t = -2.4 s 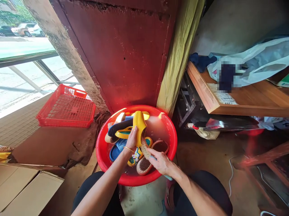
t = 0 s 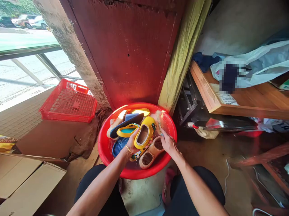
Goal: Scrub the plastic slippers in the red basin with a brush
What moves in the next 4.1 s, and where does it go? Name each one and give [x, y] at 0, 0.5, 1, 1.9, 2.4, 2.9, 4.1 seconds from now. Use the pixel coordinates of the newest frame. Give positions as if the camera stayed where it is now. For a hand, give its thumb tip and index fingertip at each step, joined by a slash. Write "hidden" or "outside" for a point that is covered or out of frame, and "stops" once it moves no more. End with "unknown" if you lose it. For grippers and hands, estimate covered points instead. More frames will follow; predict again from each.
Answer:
scrub brush: [159, 126] [147, 140] [151, 149] [166, 133] [164, 131] [160, 127] [158, 152]
yellow plastic slipper: [144, 133] [140, 122] [138, 130] [133, 149] stops
beige slipper with brown tread: [152, 152] [152, 152] [152, 152] [155, 150] [153, 147] [150, 138] [148, 134]
left hand: [140, 128]/[149, 132] [138, 125]/[142, 124] unknown
right hand: [161, 138]/[159, 129] [153, 151]/[148, 140] [158, 157]/[151, 148] [170, 142]/[167, 135] [167, 142]/[165, 134] [164, 140]/[161, 131] [164, 161]/[157, 154]

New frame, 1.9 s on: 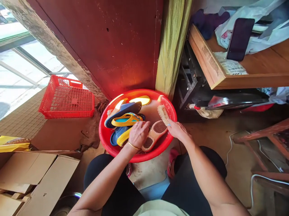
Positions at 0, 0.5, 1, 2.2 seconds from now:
scrub brush: [165, 117] [162, 116] [158, 112] [157, 136]
beige slipper with brown tread: [154, 135] [153, 132] [147, 125] [146, 120]
left hand: [147, 131]/[149, 125] [155, 135]/[151, 125] [146, 123]/[147, 121] [144, 119]/[146, 118]
right hand: [169, 126]/[166, 119] [166, 126]/[164, 119] [162, 125]/[160, 116] [163, 144]/[156, 138]

